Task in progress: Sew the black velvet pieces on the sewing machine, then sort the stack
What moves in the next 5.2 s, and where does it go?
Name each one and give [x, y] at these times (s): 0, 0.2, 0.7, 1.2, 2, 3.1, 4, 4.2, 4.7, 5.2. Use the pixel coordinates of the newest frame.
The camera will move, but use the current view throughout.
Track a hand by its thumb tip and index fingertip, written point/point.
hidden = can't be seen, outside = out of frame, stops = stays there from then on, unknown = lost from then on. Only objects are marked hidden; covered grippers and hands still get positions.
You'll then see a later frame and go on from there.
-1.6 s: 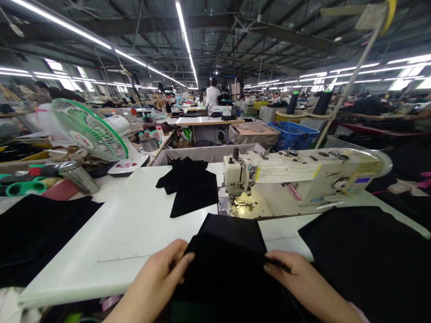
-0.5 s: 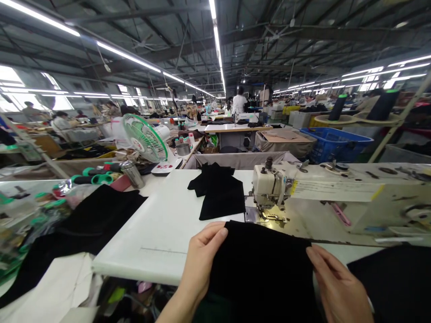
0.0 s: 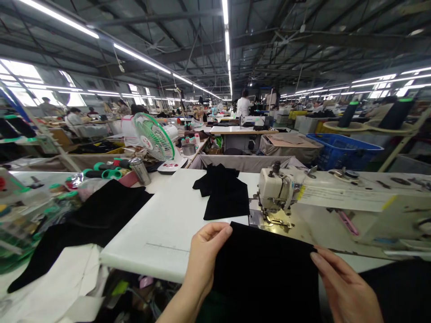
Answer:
black velvet piece: [266, 274] [264, 272] [262, 266] [262, 264] [248, 265] [246, 238] [242, 200] [243, 199] [233, 178] [230, 197]
black velvet piece: [404, 292] [404, 292] [404, 292] [404, 292] [404, 292] [404, 292] [404, 292] [404, 292] [404, 292] outside
left hand: [232, 228]/[230, 230] [231, 227]/[227, 230] [223, 226]/[209, 229] [222, 225]/[206, 231] [257, 219]/[258, 219] [263, 285]/[280, 278] [259, 220]/[265, 221] [250, 219]/[260, 211] [238, 195]/[233, 192] [331, 282]/[350, 276]
right hand: [313, 256]/[315, 249] [310, 256]/[313, 249] [304, 246]/[305, 247] [300, 243]/[303, 242] [294, 304]/[281, 303] [286, 281]/[273, 274] [271, 231]/[266, 224] [293, 253]/[286, 239] [382, 299]/[381, 296] [376, 282]/[355, 270]

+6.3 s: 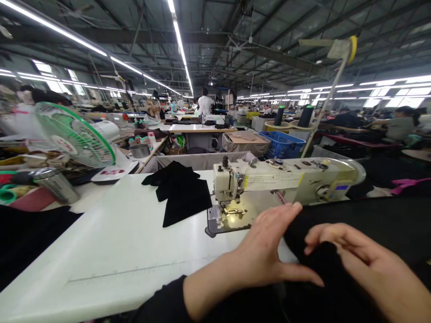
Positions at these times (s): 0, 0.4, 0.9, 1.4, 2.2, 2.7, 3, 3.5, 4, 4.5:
black velvet piece: [337, 265] [245, 246] [196, 192] [210, 273] [210, 264] [203, 264] [200, 263] [202, 263] [210, 257] [201, 249]
left hand: [318, 283]/[301, 210] [230, 197]/[229, 201] unknown
right hand: [328, 244]/[321, 246] [268, 259]/[258, 230] [320, 211]/[316, 200] [246, 272]/[244, 280] [243, 234]/[245, 228] [253, 237]/[255, 229] [254, 233]/[257, 227] [252, 232]/[254, 227] [248, 226]/[249, 230] [242, 250]/[246, 243]

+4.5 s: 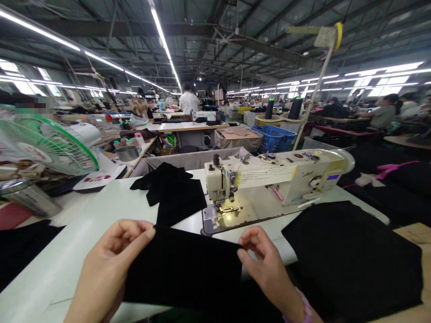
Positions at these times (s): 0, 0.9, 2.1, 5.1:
black velvet piece: [187, 267] [199, 261] [195, 220] [174, 195]
black velvet piece: [354, 253] [354, 253] [354, 253] [252, 264]
left hand: [156, 230]/[135, 241] [213, 212]/[212, 209] [221, 245]/[226, 243] [215, 217]/[213, 227]
right hand: [239, 252]/[242, 244] [239, 275]/[230, 280] [237, 243]/[230, 240] unknown

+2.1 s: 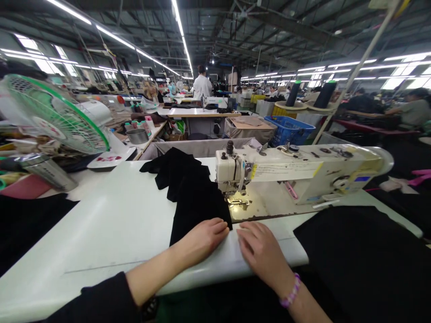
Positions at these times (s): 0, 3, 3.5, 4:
black velvet piece: [201, 208] [181, 180] stops
black velvet piece: [367, 258] [279, 281] [240, 165] [222, 268]
left hand: [227, 237]/[232, 236] [230, 214]/[226, 224] [152, 120]/[158, 156] unknown

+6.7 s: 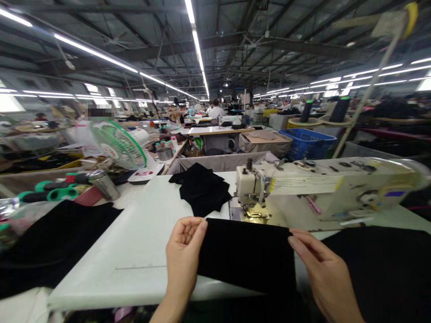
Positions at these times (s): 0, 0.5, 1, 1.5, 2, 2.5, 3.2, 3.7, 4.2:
black velvet piece: [246, 256] [253, 252] [238, 256] [231, 267] [232, 252] [234, 245] [224, 209] [223, 195] [212, 184]
left hand: [205, 224]/[198, 225] [203, 225]/[191, 228] [218, 200]/[214, 202] [238, 221]/[239, 220] [240, 213]/[240, 210] [245, 231]/[244, 225] [244, 239]/[250, 236] [237, 218]/[244, 216] [214, 200]/[213, 198]
right hand: [289, 242]/[288, 236] [284, 236]/[283, 236] [268, 286]/[270, 278] [274, 301]/[263, 300] [271, 282]/[259, 283] [271, 284]/[257, 281] [255, 238]/[249, 237] [296, 236]/[293, 231] [340, 256]/[339, 261]

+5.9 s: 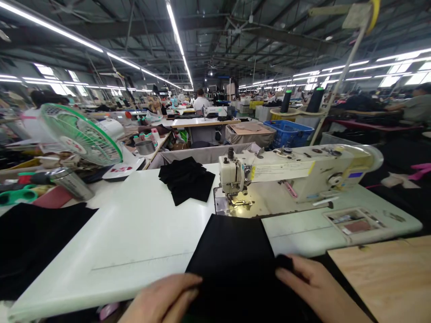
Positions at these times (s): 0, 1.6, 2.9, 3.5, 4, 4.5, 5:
black velvet piece: [234, 269] [228, 258] [233, 252] [203, 250] [211, 257] [215, 240] [215, 235]
left hand: [189, 295]/[202, 284] [199, 224]/[195, 227] [192, 225]/[180, 235] [219, 203]/[214, 198] [222, 209]/[222, 207] [226, 202]/[224, 199] [226, 200]/[225, 196]

